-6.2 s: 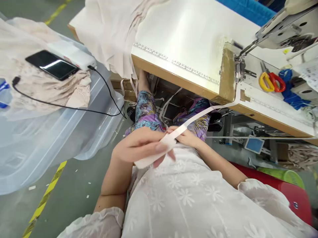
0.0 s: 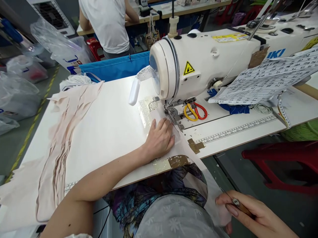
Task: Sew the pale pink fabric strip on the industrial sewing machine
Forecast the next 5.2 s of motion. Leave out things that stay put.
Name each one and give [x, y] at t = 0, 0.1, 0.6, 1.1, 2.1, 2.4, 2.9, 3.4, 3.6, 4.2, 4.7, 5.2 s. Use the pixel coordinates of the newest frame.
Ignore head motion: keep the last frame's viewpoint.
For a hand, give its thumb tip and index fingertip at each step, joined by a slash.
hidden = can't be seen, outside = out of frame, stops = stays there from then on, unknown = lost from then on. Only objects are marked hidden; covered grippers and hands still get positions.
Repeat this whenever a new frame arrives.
pale pink fabric strip: [188, 151] [187, 149] [183, 144] [181, 137] [175, 131] [177, 134] [179, 137] [178, 137] [179, 139] [177, 149] [174, 132] [172, 133]
wooden-handled awl: [238, 205] [236, 201] [222, 185] [211, 170] [195, 156] [206, 165] [213, 171] [216, 172] [221, 178] [206, 168] [184, 135] [181, 134]
left hand: [174, 136]/[173, 125] [174, 136]/[173, 125] [174, 135]/[173, 125] [172, 132]/[171, 123] [165, 122]/[167, 117] [169, 129]/[172, 123] [172, 132]/[174, 126] [171, 133]/[174, 125] [171, 132]/[172, 124] [165, 122]/[168, 121] [169, 119]/[169, 121] [168, 118]/[168, 119]
right hand: [226, 203]/[217, 205] [223, 198]/[215, 201] [211, 185]/[202, 185] [201, 171]/[193, 169] [189, 158]/[184, 154] [197, 164]/[190, 164] [204, 168]/[197, 168] [206, 170]/[199, 169] [209, 175]/[200, 171] [196, 167]/[185, 160] [185, 136]/[180, 129] [182, 133]/[178, 127]

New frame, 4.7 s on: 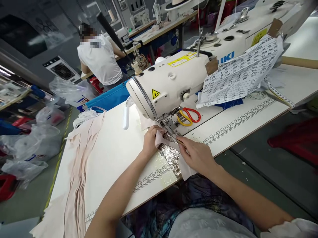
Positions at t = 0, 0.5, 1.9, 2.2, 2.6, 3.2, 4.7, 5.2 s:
pale pink fabric strip: [171, 143] [171, 144] [182, 150] [182, 151] [181, 148] [179, 147] [181, 153] [178, 153]
wooden-handled awl: [181, 143] [179, 143] [231, 190] [226, 188] [221, 177] [214, 174] [188, 149] [183, 145]
left hand: [164, 131]/[165, 133] [164, 131]/[164, 131] [166, 140]/[171, 136] [167, 144]/[172, 136] [164, 142]/[170, 133] [163, 141]/[169, 133] stops
right hand: [182, 144]/[177, 139] [178, 142]/[174, 137] [228, 190]/[217, 186] [225, 190]/[212, 184] [215, 177]/[207, 175] [204, 174]/[199, 175] [187, 150]/[180, 148] [182, 146]/[176, 143]

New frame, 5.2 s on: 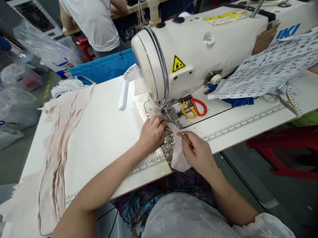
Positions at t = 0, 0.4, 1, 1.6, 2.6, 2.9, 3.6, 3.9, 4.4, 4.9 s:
pale pink fabric strip: [177, 145] [174, 146] [170, 149] [167, 137] [167, 134] [167, 134] [167, 135] [166, 135] [172, 144] [178, 150]
wooden-handled awl: [186, 138] [183, 136] [188, 154] [179, 131] [178, 130] [177, 129] [177, 130] [176, 129] [186, 142] [198, 157]
left hand: [162, 128]/[168, 122] [162, 127]/[166, 119] [160, 118]/[163, 119] [161, 118]/[161, 120] [164, 117]/[163, 119] [163, 118]/[163, 119] [162, 118]/[161, 119] [162, 118]/[160, 120] [162, 123]/[169, 122] [168, 131]/[173, 123]
right hand: [184, 139]/[177, 135] [181, 138]/[176, 134] [181, 152]/[175, 144] [179, 133]/[175, 127] [180, 131]/[175, 125] [178, 131]/[174, 125] [178, 131]/[174, 126] [179, 131]/[175, 127] [187, 142]/[183, 138] [199, 160]/[192, 154]

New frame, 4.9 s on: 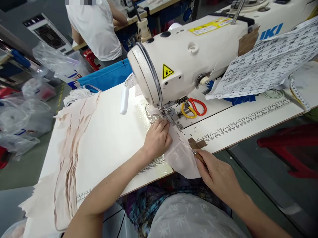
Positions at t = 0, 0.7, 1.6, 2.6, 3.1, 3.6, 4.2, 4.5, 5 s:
pale pink fabric strip: [178, 149] [178, 148] [175, 146] [170, 139] [172, 136] [168, 130] [153, 119] [149, 117] [143, 114]
wooden-handled awl: [198, 156] [191, 149] [185, 144] [181, 143] [192, 142] [195, 142] [196, 142] [195, 140] [180, 147]
left hand: [169, 132]/[173, 124] [170, 134]/[173, 124] [172, 138]/[172, 127] [167, 132]/[170, 124] [172, 134]/[171, 125] [172, 135]/[171, 126] [171, 137]/[172, 126] [170, 135]/[171, 125] [166, 130]/[167, 123]
right hand: [198, 158]/[192, 153] [194, 152]/[189, 149] [188, 146]/[183, 144] [182, 144]/[178, 143] [191, 144]/[189, 143] [192, 144]/[190, 142] [192, 145]/[190, 142] [192, 144]/[190, 133] [174, 143]/[168, 140]

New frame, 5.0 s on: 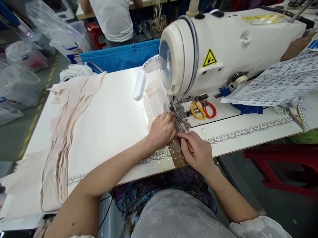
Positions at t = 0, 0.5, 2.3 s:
pale pink fabric strip: [159, 103] [159, 102] [154, 93]
left hand: [174, 126]/[175, 119] [173, 125]/[175, 118] [125, 167]/[130, 162]
right hand: [183, 139]/[177, 136] [180, 133]/[176, 130] [148, 153]/[146, 144]

